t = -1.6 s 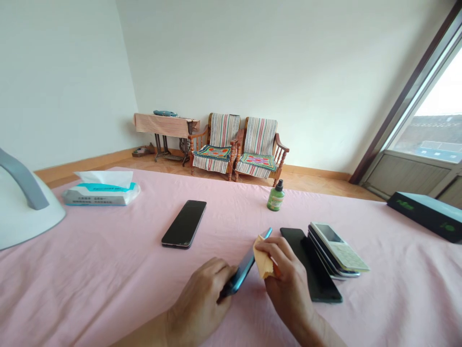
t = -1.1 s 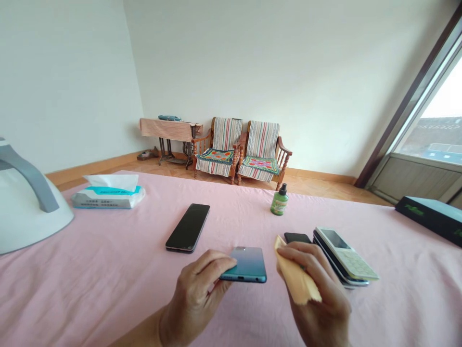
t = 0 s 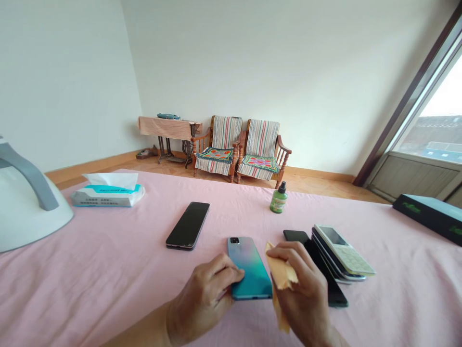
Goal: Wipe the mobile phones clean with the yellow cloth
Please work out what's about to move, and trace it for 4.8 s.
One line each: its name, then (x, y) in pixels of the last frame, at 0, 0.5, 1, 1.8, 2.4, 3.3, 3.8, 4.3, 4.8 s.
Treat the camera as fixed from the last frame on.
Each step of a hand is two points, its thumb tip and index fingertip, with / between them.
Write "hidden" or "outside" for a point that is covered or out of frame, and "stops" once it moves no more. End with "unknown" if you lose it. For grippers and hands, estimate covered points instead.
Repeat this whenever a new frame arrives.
yellow cloth: (280, 280) (260, 273) (249, 265) (246, 248) (241, 244) (238, 237) (240, 241) (255, 237) (252, 244)
left hand: (231, 281)/(247, 279) (227, 296)/(249, 287) (240, 293)/(241, 275) (241, 328)/(241, 274) (239, 328)/(238, 283) (239, 328)/(240, 281) (240, 329)/(239, 279) (243, 322)/(239, 280) (244, 321)/(238, 280)
right hand: (278, 270)/(268, 259) (265, 276)/(250, 269) (257, 270)/(243, 274) (250, 251)/(241, 256) (248, 249)/(241, 252) (246, 243)/(242, 251) (246, 246)/(241, 251) (252, 233)/(254, 242) (251, 247)/(246, 250)

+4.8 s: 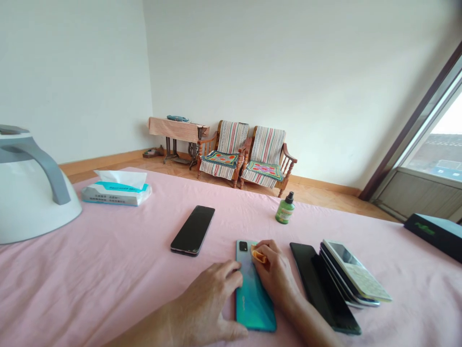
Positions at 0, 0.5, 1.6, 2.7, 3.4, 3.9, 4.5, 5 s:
yellow cloth: (258, 254) (256, 257) (250, 254) (250, 254) (251, 255) (246, 247) (246, 242) (245, 241)
right hand: (258, 258)/(252, 261) (258, 262)/(250, 266) (254, 256)/(243, 259) (253, 259)/(243, 257) (256, 257)/(245, 257) (251, 249)/(242, 250) (250, 243)/(240, 238) (248, 242)/(239, 240)

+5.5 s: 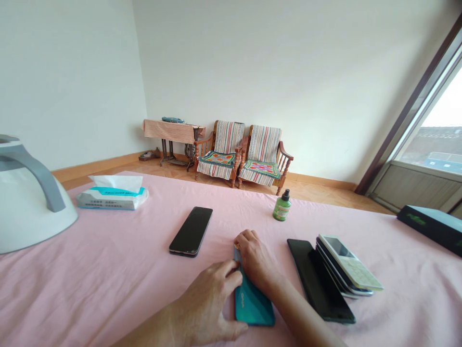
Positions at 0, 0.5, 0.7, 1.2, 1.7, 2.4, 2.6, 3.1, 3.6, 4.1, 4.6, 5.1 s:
yellow cloth: (241, 244) (238, 248) (246, 241) (237, 243) (239, 252) (244, 252) (241, 253) (242, 252) (237, 247) (235, 249) (238, 254) (242, 251)
left hand: (244, 339)/(243, 295) (245, 339)/(242, 298) (245, 340)/(243, 293) (245, 338)/(243, 295) (247, 338)/(251, 287) (246, 338)/(247, 297) (247, 339)/(249, 293) (245, 339)/(246, 296) (245, 338)/(244, 295) (244, 339)/(243, 297) stops
right hand: (243, 247)/(235, 250) (244, 250)/(236, 254) (248, 241)/(241, 241) (242, 247)/(236, 253) (241, 253)/(236, 261) (248, 254)/(241, 260) (244, 255)/(240, 264) (244, 256)/(238, 264) (241, 250)/(235, 258) (238, 252)/(232, 260) (241, 257)/(234, 264) (248, 258)/(238, 262)

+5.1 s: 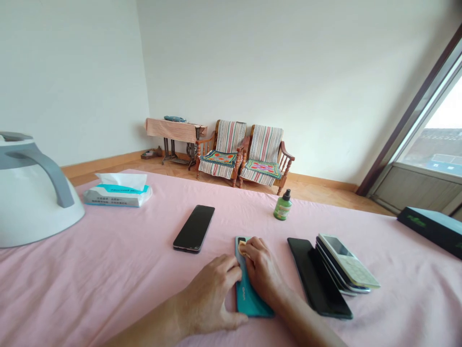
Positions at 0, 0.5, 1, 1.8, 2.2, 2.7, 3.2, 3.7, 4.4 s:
yellow cloth: (243, 248) (251, 247) (251, 244) (245, 257) (243, 250) (248, 272) (247, 292) (248, 254) (241, 260)
left hand: (243, 327)/(242, 292) (244, 326)/(242, 293) (244, 327)/(242, 291) (245, 325)/(247, 286) (246, 321)/(243, 252) (247, 322)/(244, 254) (247, 324)/(245, 255) (248, 325)/(243, 254) (247, 323)/(241, 249)
right hand: (248, 255)/(239, 259) (254, 249)/(246, 253) (255, 247)/(246, 251) (249, 262)/(240, 269) (248, 255)/(240, 261) (253, 282)/(242, 288) (257, 300)/(245, 309) (255, 259)/(245, 264) (248, 264)/(234, 265)

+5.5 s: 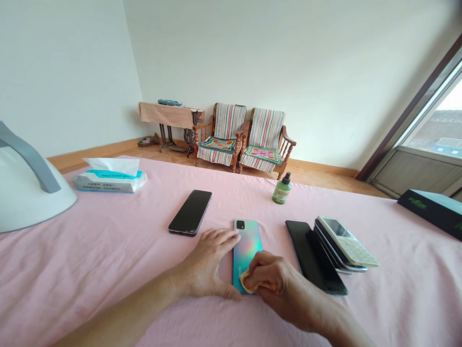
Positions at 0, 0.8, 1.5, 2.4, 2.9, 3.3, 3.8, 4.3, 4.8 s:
yellow cloth: (248, 281) (254, 256) (251, 238) (247, 229) (240, 226) (239, 229) (239, 225) (241, 221) (239, 227)
right hand: (262, 287)/(248, 304) (262, 257)/(254, 268) (258, 242)/(250, 249) (251, 230)/(243, 233) (243, 226)/(234, 231) (243, 229)/(234, 232) (244, 229)/(234, 229) (246, 222)/(236, 223) (246, 230)/(236, 232)

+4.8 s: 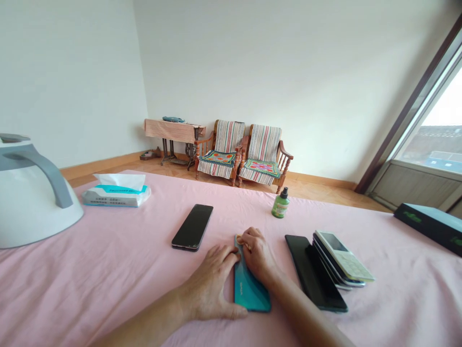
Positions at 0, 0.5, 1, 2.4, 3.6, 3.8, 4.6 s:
blue gradient smartphone: (250, 273) (251, 271) (252, 271) (241, 260) (240, 250) (242, 252) (248, 269)
yellow cloth: (241, 241) (256, 268) (259, 253) (268, 276) (273, 316) (274, 317) (243, 260)
left hand: (248, 324)/(245, 261) (243, 321)/(245, 261) (245, 321)/(246, 260) (237, 287)/(248, 274) (235, 259)/(230, 259) (237, 259)/(226, 266) (245, 275)/(236, 276)
right hand: (247, 244)/(238, 246) (264, 274)/(252, 276) (265, 257)/(255, 262) (261, 256)/(258, 258) (269, 310)/(260, 308) (268, 311)/(259, 309) (250, 267)/(238, 267)

